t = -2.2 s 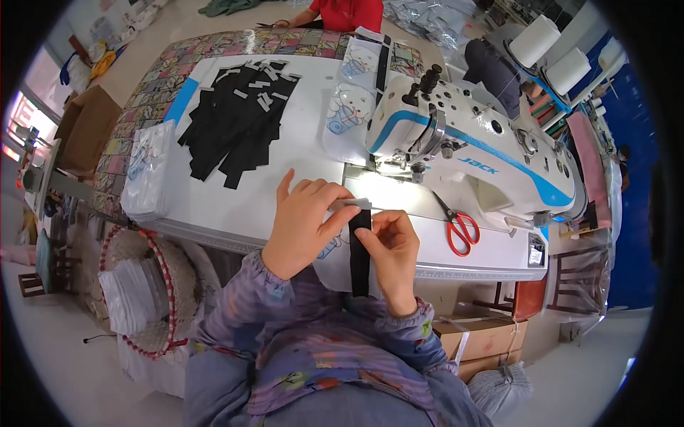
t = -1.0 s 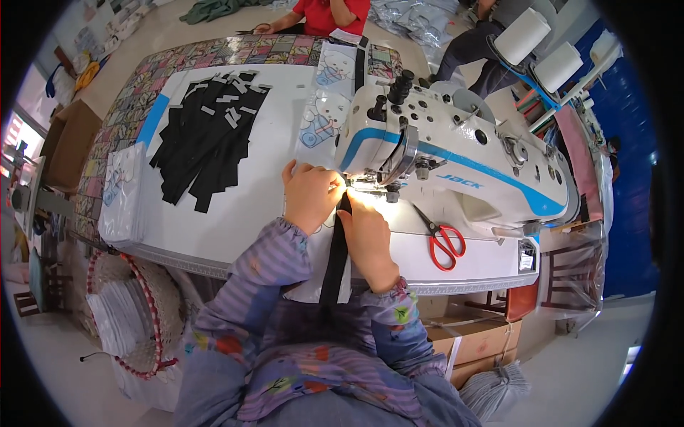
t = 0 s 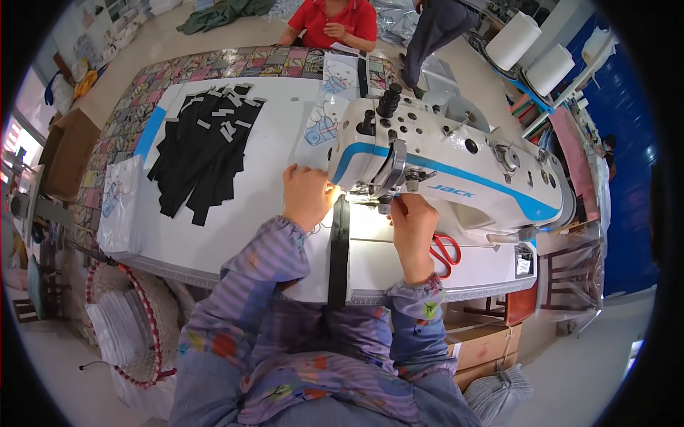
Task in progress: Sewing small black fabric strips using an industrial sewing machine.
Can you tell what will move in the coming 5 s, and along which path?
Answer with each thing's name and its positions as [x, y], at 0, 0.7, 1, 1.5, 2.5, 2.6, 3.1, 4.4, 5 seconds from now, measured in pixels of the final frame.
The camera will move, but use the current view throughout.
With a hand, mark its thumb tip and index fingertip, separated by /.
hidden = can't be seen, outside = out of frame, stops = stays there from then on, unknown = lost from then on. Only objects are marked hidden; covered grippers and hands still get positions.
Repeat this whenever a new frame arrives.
black fabric strip: [339, 251] [340, 240] [331, 209] [339, 226] [340, 221] [339, 217] [339, 200] hidden [337, 138]
clear printed plastic panel: [317, 251] [312, 242] [314, 243] [309, 223] [309, 194] [308, 190] [309, 163] [311, 142] [313, 144]
left hand: [336, 189]/[330, 188] [333, 235]/[344, 220] [331, 220]/[326, 217] [326, 257]/[336, 241] [320, 249]/[338, 238] [319, 245]/[337, 234] [320, 227]/[336, 217] [323, 211]/[333, 204] [229, 167]/[230, 161]
right hand: [393, 202]/[396, 203] [352, 256]/[354, 241] [344, 235]/[340, 225] [334, 290]/[337, 271] [368, 247]/[363, 233] [362, 228]/[352, 214] [351, 225]/[353, 220] [376, 225]/[381, 230] unknown

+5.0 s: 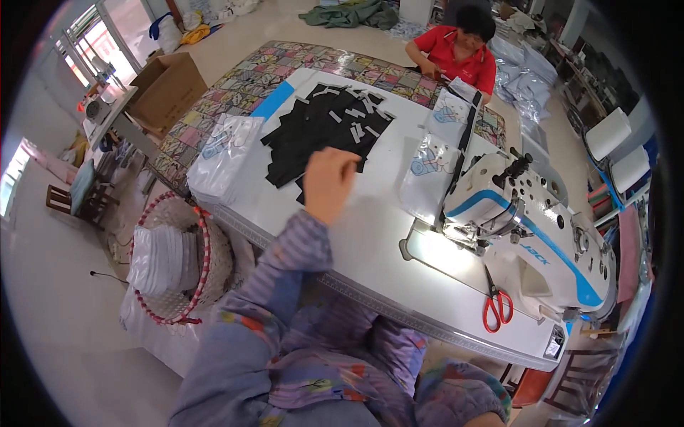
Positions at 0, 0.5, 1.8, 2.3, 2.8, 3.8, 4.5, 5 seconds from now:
black fabric strip: hidden hidden [389, 271] [392, 267] [411, 295] [407, 280] [411, 273] [413, 278]
clear printed plastic panel: [224, 156] [224, 156] [226, 153] [372, 245] [398, 285] [396, 273] [397, 263] [399, 268]
left hand: [351, 165]/[354, 160] [318, 153]/[313, 148] [243, 178]/[234, 166] [368, 291]/[383, 275] [414, 247]/[413, 238] [427, 227]/[423, 228] [431, 217]/[426, 216] [431, 224]/[427, 222]

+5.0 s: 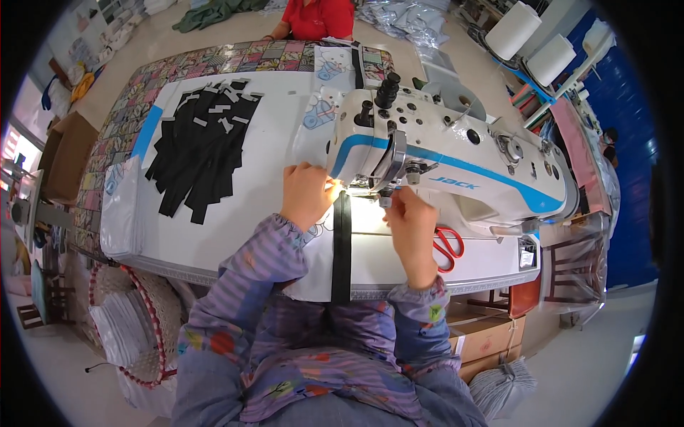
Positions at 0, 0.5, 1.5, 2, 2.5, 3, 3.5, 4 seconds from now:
black fabric strip: [341, 248] [343, 235] [343, 218] [339, 207] [339, 196] [337, 175] [335, 153] [332, 130]
clear printed plastic panel: [318, 246] [315, 235] [309, 204] [309, 178] [309, 163] [310, 139] stops
left hand: [336, 187]/[332, 186] [337, 237]/[349, 223] [332, 239]/[344, 221] [325, 230]/[339, 215] [319, 223]/[336, 213] [319, 199]/[335, 192] [324, 198]/[333, 194] [206, 154]/[204, 147]
right hand: [383, 199]/[390, 197] [356, 247]/[359, 232] [340, 280]/[341, 262] [354, 252]/[354, 237] [361, 223]/[348, 210] [390, 196]/[395, 197] [394, 197]/[398, 192] [392, 230]/[392, 226]

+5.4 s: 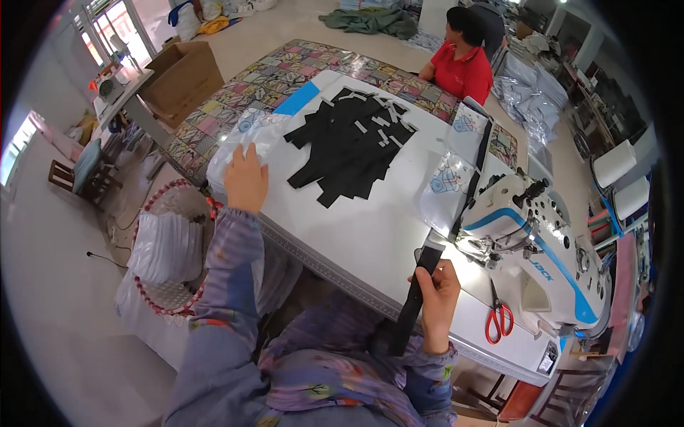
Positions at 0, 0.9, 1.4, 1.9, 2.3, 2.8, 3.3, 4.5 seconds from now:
black fabric strip: [415, 299] [411, 300] [417, 299] [412, 290] [418, 285] [420, 282] [426, 282] [439, 265]
clear printed plastic panel: [246, 149] [398, 291] [402, 289] [397, 281] [401, 275] [403, 272] [409, 271] [419, 248]
left hand: [261, 159]/[255, 146] [417, 263]/[424, 247] [436, 255]/[432, 253] [444, 242]/[436, 239] [445, 237]/[434, 234] [446, 231]/[440, 226] [440, 237]/[439, 231] [420, 280]/[438, 270]
right hand: [419, 268]/[419, 263] [421, 277]/[436, 288] [427, 276]/[446, 272] [429, 265]/[442, 254] [467, 267]/[473, 266] [482, 261]/[482, 268] [421, 292]/[446, 275] [413, 313]/[424, 299]

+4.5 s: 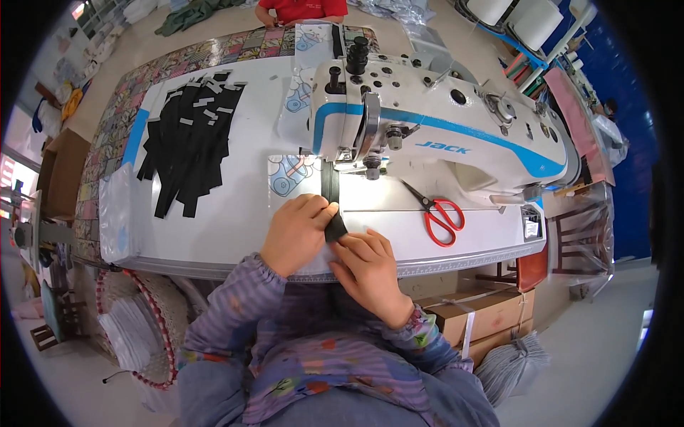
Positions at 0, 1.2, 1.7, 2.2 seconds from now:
black fabric strip: [332, 201] [330, 185] hidden hidden
clear printed plastic panel: [299, 197] [296, 146] [293, 118] [299, 114]
left hand: [324, 227]/[335, 207] [315, 217]/[333, 201] [310, 185]/[327, 175] [309, 186]/[323, 176]
right hand: [336, 264]/[336, 246] [361, 195]/[342, 179] [373, 182]/[370, 173] [383, 171]/[386, 168]

